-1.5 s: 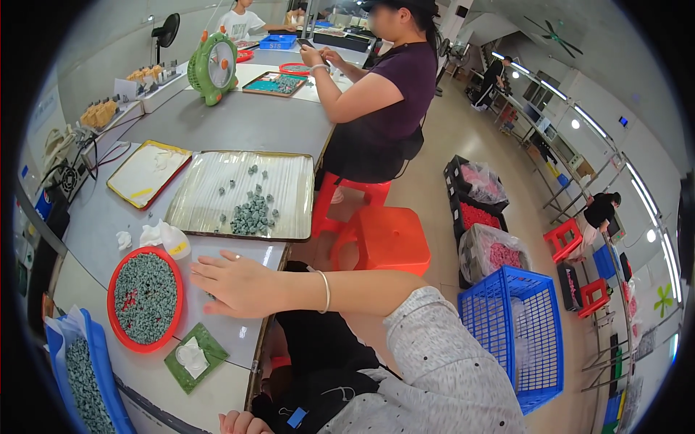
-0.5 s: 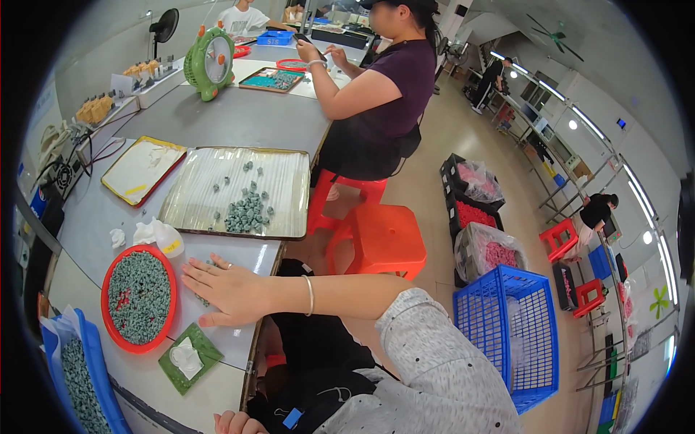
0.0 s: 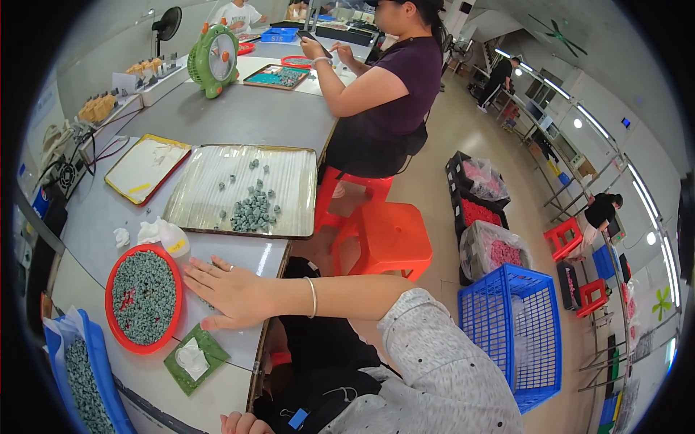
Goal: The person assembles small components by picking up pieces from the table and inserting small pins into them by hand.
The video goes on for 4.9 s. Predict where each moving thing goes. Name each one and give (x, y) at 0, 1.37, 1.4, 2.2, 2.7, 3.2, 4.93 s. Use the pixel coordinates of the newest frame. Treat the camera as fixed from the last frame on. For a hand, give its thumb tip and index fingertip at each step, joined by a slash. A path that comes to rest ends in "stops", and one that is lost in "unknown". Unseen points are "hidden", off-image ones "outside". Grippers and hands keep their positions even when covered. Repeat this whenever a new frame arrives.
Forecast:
left hand: (223, 421)/outside (222, 419)/outside (221, 421)/outside (215, 421)/outside (219, 426)/outside (203, 425)/outside (240, 402)/(249, 416)

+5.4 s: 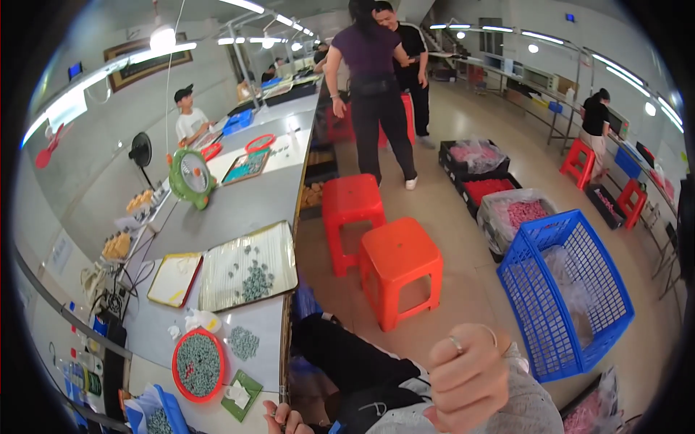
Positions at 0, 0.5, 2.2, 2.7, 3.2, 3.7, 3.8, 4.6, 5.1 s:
left hand: (266, 413)/(270, 407) (301, 414)/(311, 419) (310, 401)/(316, 401) (325, 429)/(336, 428) (332, 412)/(338, 418) (300, 431)/outside (300, 431)/outside outside outside
right hand: (443, 400)/(465, 397) (370, 369)/(367, 356) outside (318, 354)/(318, 342) (342, 359)/(335, 335) (331, 343)/(326, 321) (333, 343)/(328, 322) (289, 305)/(284, 299) (290, 265)/(285, 259)

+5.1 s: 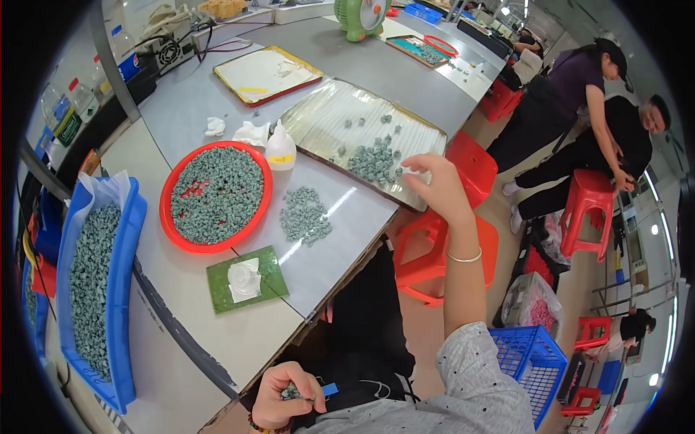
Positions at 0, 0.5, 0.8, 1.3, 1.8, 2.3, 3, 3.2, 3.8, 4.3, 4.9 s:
handful of grey-green plastic parts: (291, 393) (295, 386) hidden hidden hidden hidden hidden hidden hidden hidden (231, 404)
small grey-green plastic component: hidden hidden hidden hidden hidden hidden hidden hidden hidden (269, 419) (252, 398)
left hand: (311, 405)/(299, 394) (314, 391)/(323, 391) (293, 382)/(303, 387) (288, 356)/(298, 360) (304, 370)/(302, 376) (295, 371)/(293, 373) (286, 380)/(291, 377) (288, 379)/(294, 377) (272, 395)/(283, 391) (266, 415)/(275, 414) (249, 400)/(249, 395)
right hand: (413, 176)/(412, 165) (338, 209)/(334, 202) (334, 212)/(336, 207) (311, 368)/(314, 362) (319, 378)/(324, 373) (308, 378)/(312, 371) (302, 381)/(310, 378) (305, 383)/(313, 380) (294, 376)/(292, 375) (278, 262)/(267, 263) (280, 274)/(268, 276)

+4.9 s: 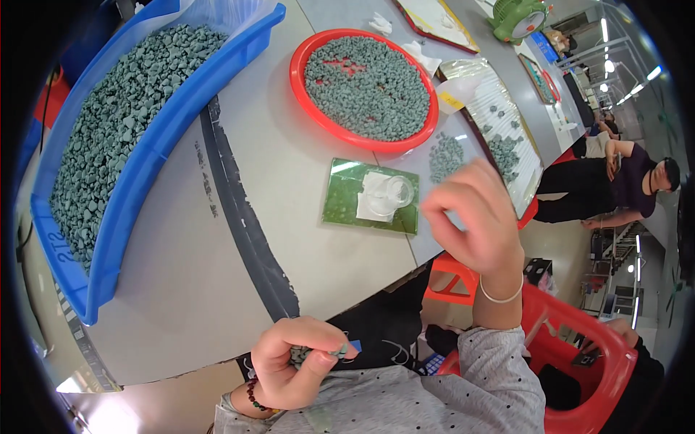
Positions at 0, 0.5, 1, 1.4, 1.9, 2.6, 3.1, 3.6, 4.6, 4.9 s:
handful of grey-green plastic parts: (300, 354) (312, 376) (323, 376) (330, 378) (338, 356) (341, 359) (341, 357) (338, 348) (341, 353) (342, 355)
small grey-green plastic component: (340, 352) (358, 359) (369, 357) (378, 367) (377, 354) hidden hidden hidden hidden hidden
left hand: (341, 355)/(329, 344) (350, 361)/(346, 357) (360, 357)/(354, 358) (365, 362)/(365, 363) (367, 359)/(358, 344) (331, 322)/(348, 340) (324, 330)/(345, 347) (362, 339)/(383, 333) (391, 351)/(370, 347) (375, 341)/(381, 330)
right hand: (428, 211)/(430, 209) (365, 348)/(379, 348) (378, 354)/(382, 346) (386, 365)/(386, 353) (380, 352)/(388, 344) (515, 167)/(516, 159) (472, 189)/(472, 182) (393, 343)/(398, 341) (397, 339)/(396, 340) (416, 315)/(419, 318)

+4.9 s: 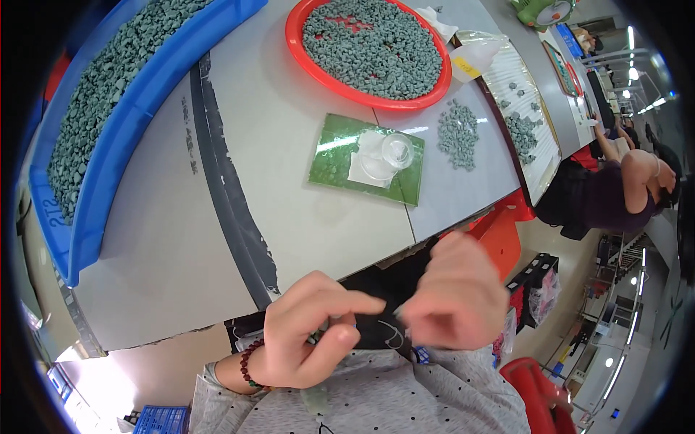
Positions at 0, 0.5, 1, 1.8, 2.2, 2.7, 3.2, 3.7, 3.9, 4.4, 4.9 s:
handful of grey-green plastic parts: (318, 333) (308, 335) (293, 337) (302, 338) (306, 348) (306, 344) (306, 341) (306, 338) (316, 332) hidden hidden
small grey-green plastic component: hidden (344, 342) (340, 336) (354, 331) (363, 342) (363, 346) (367, 341) (366, 345) (367, 342) (439, 284) hidden
tiny grey-green pin: (400, 311) (419, 161) (409, 162) (392, 357) (375, 343) hidden hidden hidden hidden hidden hidden
left hand: (356, 322)/(366, 309) (348, 360)/(357, 329) (338, 334)/(342, 330) (352, 339)/(345, 319) (360, 344)/(355, 327) (366, 357)/(350, 343) (340, 334)/(351, 337) (362, 356)/(354, 335) (358, 344)/(353, 323) (347, 315)/(356, 309) (312, 311)/(338, 329)
right hand: (408, 296)/(411, 300) (436, 155)/(434, 152) (429, 166)/(431, 160) (388, 343)/(397, 336) (373, 334)/(386, 329) (372, 333)/(382, 334) (375, 344)/(387, 334) (379, 353)/(382, 336) (363, 357)/(375, 322) (441, 263)/(455, 243) (515, 157)/(517, 149)

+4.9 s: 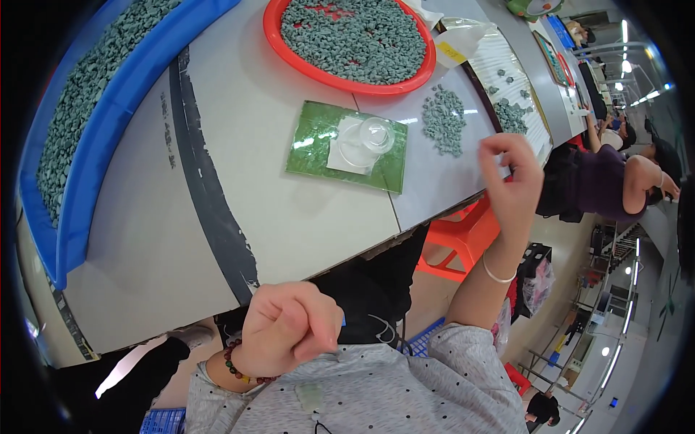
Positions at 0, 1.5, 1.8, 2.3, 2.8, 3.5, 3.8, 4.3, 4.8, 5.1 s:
handful of grey-green plastic parts: hidden hidden hidden hidden (282, 329) hidden hidden hidden (298, 332) (306, 327)
small grey-green plastic component: hidden hidden hidden hidden (336, 332) (339, 336) (345, 335) (352, 335) (352, 338) hidden
left hand: (291, 303)/(321, 322) (349, 318)/(353, 327) (349, 317)/(353, 318) (341, 323)/(365, 301) (332, 342)/(327, 325) (328, 347)/(320, 335) (342, 348)/(335, 344) (345, 339)/(339, 336) (343, 344)/(325, 321) (348, 340)/(344, 315)
right hand: (502, 144)/(504, 135) (370, 311)/(373, 310) (375, 308)/(375, 309) (426, 217)/(430, 210) (419, 144)/(417, 136) (372, 318)/(379, 307) (343, 340)/(358, 327) (362, 332)/(361, 326) (351, 328)/(354, 314) (356, 328)/(355, 319)

